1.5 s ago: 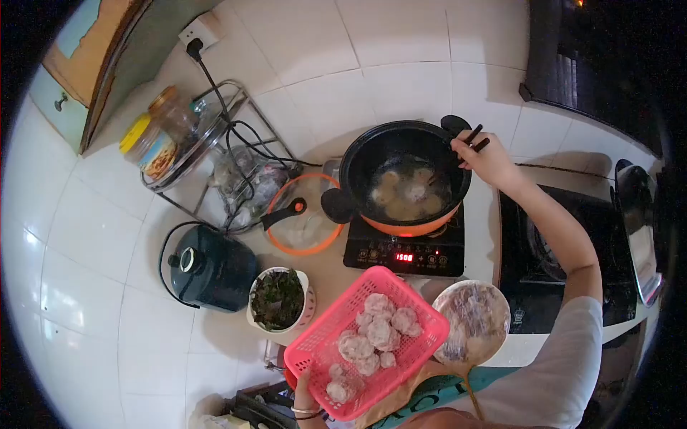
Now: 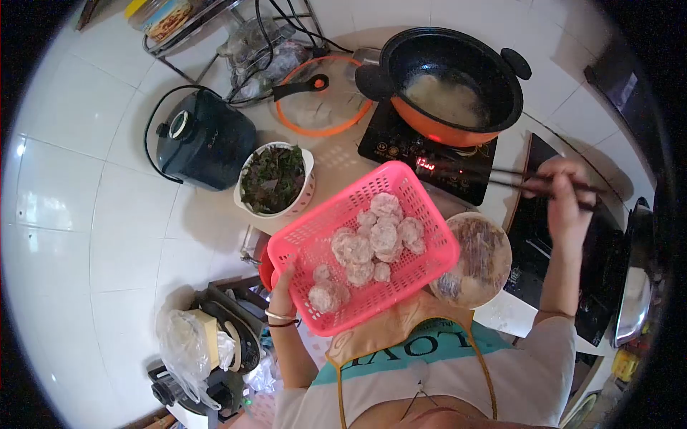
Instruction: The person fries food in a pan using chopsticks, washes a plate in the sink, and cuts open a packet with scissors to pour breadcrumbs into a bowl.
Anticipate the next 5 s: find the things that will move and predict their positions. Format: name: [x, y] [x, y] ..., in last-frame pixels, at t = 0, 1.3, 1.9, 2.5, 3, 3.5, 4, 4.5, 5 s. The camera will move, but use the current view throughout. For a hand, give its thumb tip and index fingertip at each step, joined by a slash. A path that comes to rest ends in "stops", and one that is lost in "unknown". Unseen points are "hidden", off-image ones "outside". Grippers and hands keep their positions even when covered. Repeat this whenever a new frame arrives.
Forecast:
pair of dark chopsticks: [526, 180] [442, 213] [491, 191] [529, 94] [530, 84] [516, 81] [461, 77] [472, 67] [458, 84]
flour-coated food piece: [385, 206] [382, 205] [408, 173] [482, 95] [486, 105] stops
round battered food piece: [431, 79] [431, 79] [431, 79] [431, 79] [431, 79] [431, 79] [435, 77] [442, 66] [451, 62]
right hand: [559, 173]/[547, 171] [464, 210]/[460, 210] [536, 191]/[526, 194] [541, 84]/[537, 90] [528, 70]/[531, 77] [512, 70]/[516, 75] [455, 74]/[455, 72] [468, 65]/[471, 66] [455, 83]/[459, 83]

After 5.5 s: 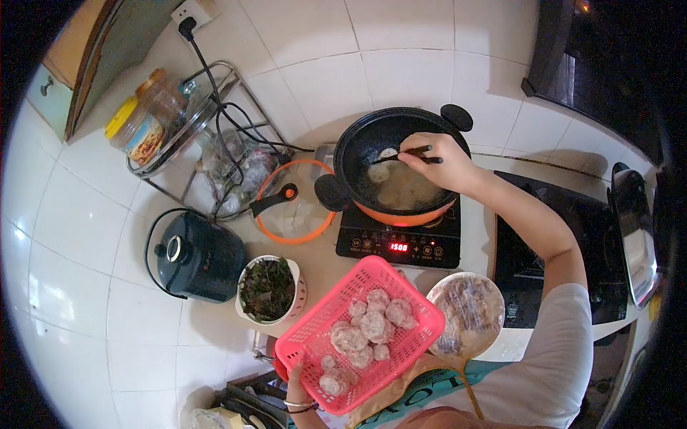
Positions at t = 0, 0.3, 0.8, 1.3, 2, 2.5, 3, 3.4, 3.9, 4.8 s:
pair of dark chopsticks: [407, 157] [404, 176] [406, 156] [415, 143] [424, 129] [409, 158] [434, 135] [445, 131] [413, 132] [433, 163]
round battered food piece: [389, 157] [389, 157] [389, 157] [389, 157] [389, 157] [394, 160] [409, 151] [409, 160] [389, 161] [388, 165]
round battered food piece: [378, 173] [380, 174] [381, 158] [384, 167] [373, 181] stops
right hand: [403, 158]/[407, 155] [402, 180]/[401, 173] [401, 160]/[401, 153] [415, 140]/[417, 140] [411, 127]/[411, 131] [401, 168]/[402, 162] [428, 135]/[430, 130] [440, 126]/[443, 125] [401, 128]/[405, 129] [425, 171]/[426, 171]

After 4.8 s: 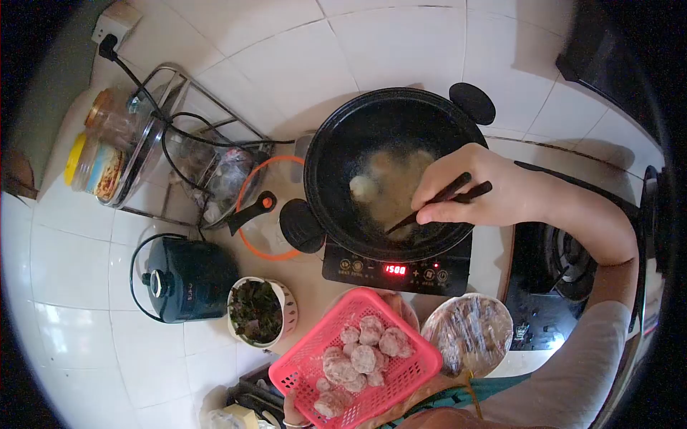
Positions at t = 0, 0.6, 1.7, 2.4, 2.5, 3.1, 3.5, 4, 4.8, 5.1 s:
pair of dark chopsticks: [438, 204] [448, 197] [418, 180] [410, 216] [425, 209] [424, 192] [399, 183] [461, 200] [461, 225] [452, 241]
right hand: [424, 221]/[426, 212] [436, 219]/[432, 205] [402, 189]/[419, 184] [397, 231]/[402, 216] [413, 221]/[421, 210] [414, 190]/[423, 187] [395, 184]/[400, 177] [463, 194]/[464, 193] [468, 225]/[466, 215] [463, 251]/[461, 238]

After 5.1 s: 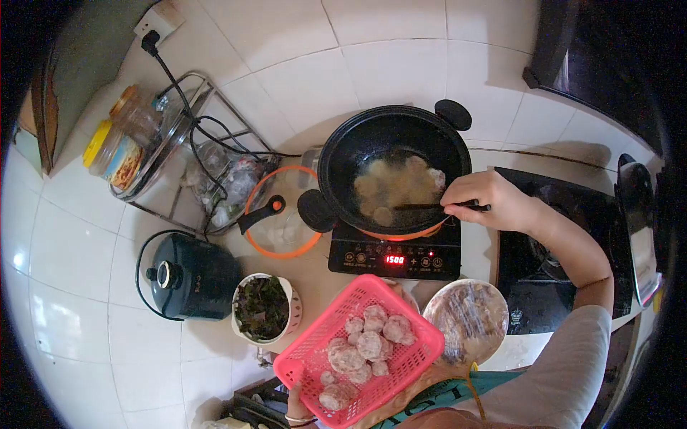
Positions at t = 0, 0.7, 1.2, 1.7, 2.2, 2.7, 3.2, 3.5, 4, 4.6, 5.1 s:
pair of dark chopsticks: [442, 206] [418, 173] [439, 196] [445, 182] [437, 150] [442, 175] [435, 172] [438, 140] [429, 161] [409, 148] [405, 153]
right hand: [452, 213]/[449, 203] [418, 169]/[417, 164] [436, 195]/[440, 191] [449, 190]/[451, 184] [439, 140]/[442, 141] [442, 167]/[445, 164] [442, 180]/[441, 170] [436, 138]/[437, 132] [439, 145]/[438, 149] [427, 131]/[420, 135] [398, 149]/[402, 146]

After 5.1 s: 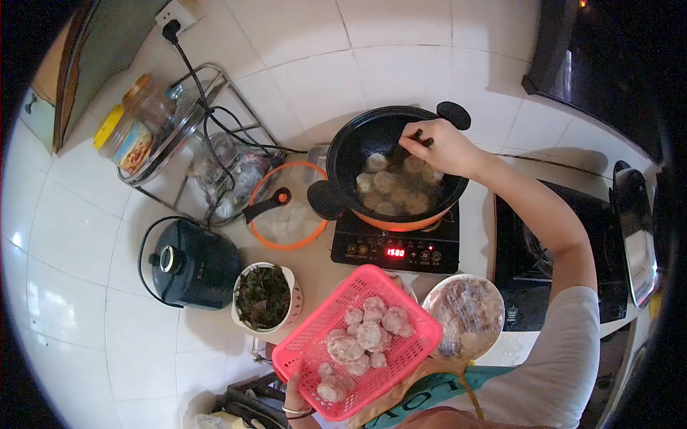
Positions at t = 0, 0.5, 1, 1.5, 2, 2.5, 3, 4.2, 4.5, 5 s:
pair of dark chopsticks: [409, 148] [411, 160] [420, 156] [387, 162] [400, 139] [415, 132] [411, 139] [408, 151] [433, 128] [452, 128]
right hand: [403, 143]/[407, 142] [410, 145]/[411, 145] [418, 138]/[421, 141] [384, 149]/[386, 150] [392, 130]/[395, 129] [408, 121]/[414, 122] [400, 130]/[405, 132] [399, 146]/[403, 146] [419, 117]/[424, 118] [446, 112]/[453, 122]

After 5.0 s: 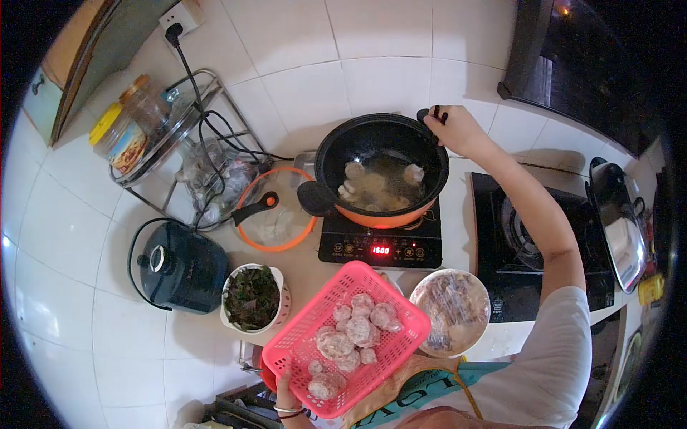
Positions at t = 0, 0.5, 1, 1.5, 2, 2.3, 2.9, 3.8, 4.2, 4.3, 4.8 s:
pair of dark chopsticks: [432, 131] [425, 134] [425, 136] [423, 146] [424, 155] [398, 146] [419, 141] [423, 156] [398, 136] [393, 144] [403, 149]
flour-coated food piece: [413, 175] [396, 168] [387, 164] [387, 164] [387, 164] [388, 164] [397, 172] [387, 162] [377, 165] [376, 165] [398, 177]
right hand: [425, 116]/[432, 125] [420, 122]/[427, 128] [422, 126]/[423, 131] [421, 142]/[424, 143] [422, 153]/[425, 151] [387, 144]/[391, 141] [408, 137]/[411, 134] [419, 156]/[421, 152] [388, 138]/[389, 133] [384, 146]/[386, 142] [393, 148]/[397, 147]

